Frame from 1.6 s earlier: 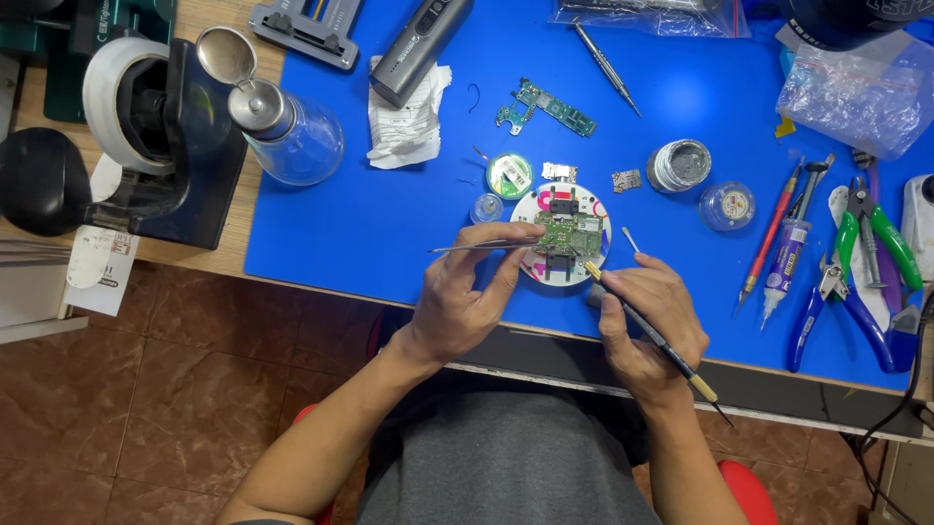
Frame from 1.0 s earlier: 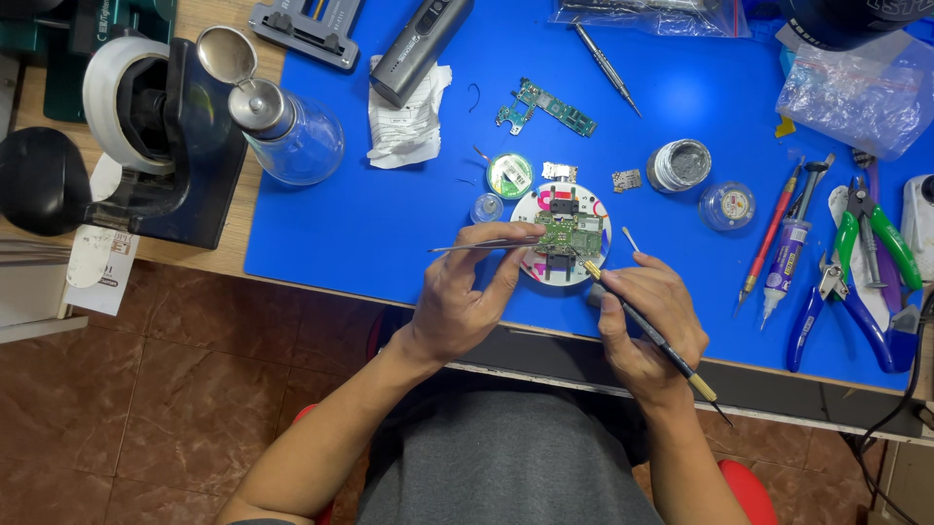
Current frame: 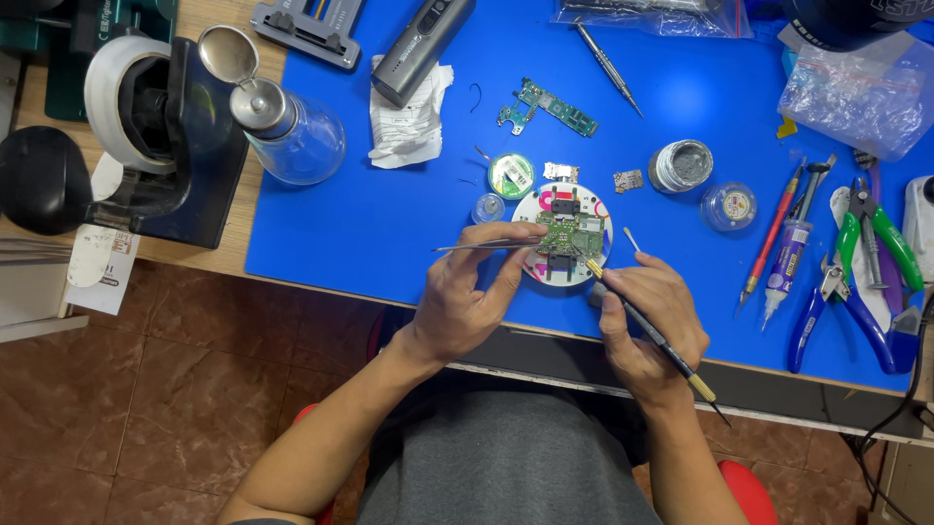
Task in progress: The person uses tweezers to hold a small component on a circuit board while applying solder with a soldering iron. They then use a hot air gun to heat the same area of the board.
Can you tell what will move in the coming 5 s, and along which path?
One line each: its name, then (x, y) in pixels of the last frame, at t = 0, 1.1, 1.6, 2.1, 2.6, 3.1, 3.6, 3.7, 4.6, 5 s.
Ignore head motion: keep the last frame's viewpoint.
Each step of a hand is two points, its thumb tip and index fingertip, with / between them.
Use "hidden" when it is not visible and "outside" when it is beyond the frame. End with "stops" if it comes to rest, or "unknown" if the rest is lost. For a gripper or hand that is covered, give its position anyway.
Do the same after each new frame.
metal tweezers: (490, 246) (449, 257) (424, 256) (431, 258) (480, 272) (489, 261) (496, 255) stops
black and gold precision blade tool: (652, 332) (650, 284) (619, 260) (620, 265) (689, 297) (704, 322) (686, 325) stops
round white holder with green circuit board: (562, 235) (562, 235) (567, 246) (565, 254) (570, 247) stops
left hand: (525, 250)/(534, 234) (492, 255)/(491, 238) (465, 255)/(461, 240) (475, 261)/(465, 242) (526, 271)/(528, 256) (525, 261)/(536, 245) (526, 256)/(538, 243) stops
right hand: (604, 293)/(606, 275) (571, 281)/(628, 249) (538, 293)/(604, 242) (546, 307)/(595, 246) (652, 279)/(660, 237) (651, 284)/(645, 274) (629, 282)/(629, 274) stops

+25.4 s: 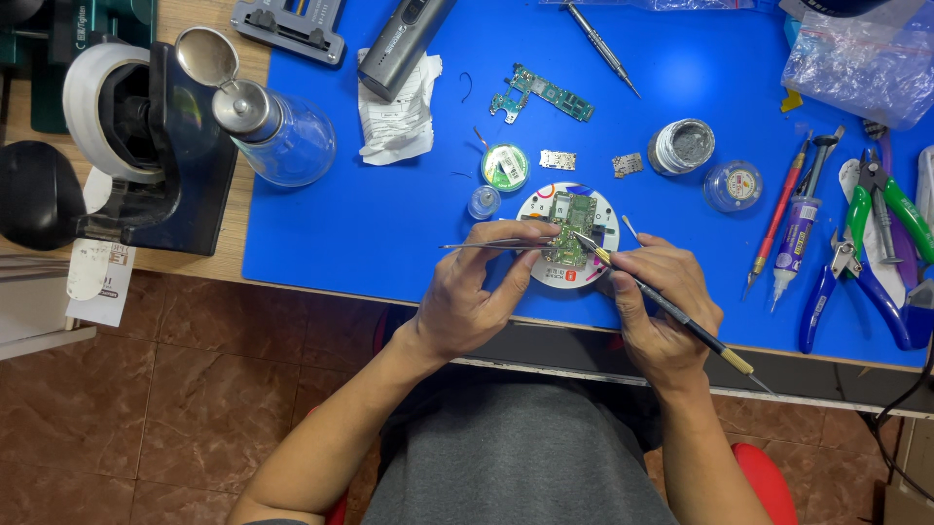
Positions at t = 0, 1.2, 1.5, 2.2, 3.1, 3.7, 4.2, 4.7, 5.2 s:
metal tweezers: (496, 245) (484, 239) (483, 221) (493, 195) (493, 217) (483, 167) (277, 206) (322, 199) (447, 174)
black and gold precision blade tool: (673, 309) (673, 309) (677, 310) (686, 311) (702, 306) (702, 311) (542, 202) (616, 65) (662, 156)
small clear plastic bottle: (485, 203) (485, 203) (485, 203) (485, 203) (485, 203) (485, 203) (485, 203) (575, 61) (568, 59)
left hand: (533, 253)/(543, 233) (527, 246)/(531, 222) (519, 235)/(528, 205) (522, 218)/(530, 193) (526, 232)/(530, 215) (507, 199)/(516, 170) (319, 202)/(294, 184) (383, 209)/(355, 183) (496, 215)/(481, 185)
right hand: (616, 270)/(617, 257) (616, 270)/(616, 256) (619, 270)/(620, 256) (629, 272)/(629, 259) (648, 269)/(647, 254) (651, 272)/(646, 257) (488, 181)/(512, 158) (566, 69)/(601, 30) (633, 122)/(626, 90)

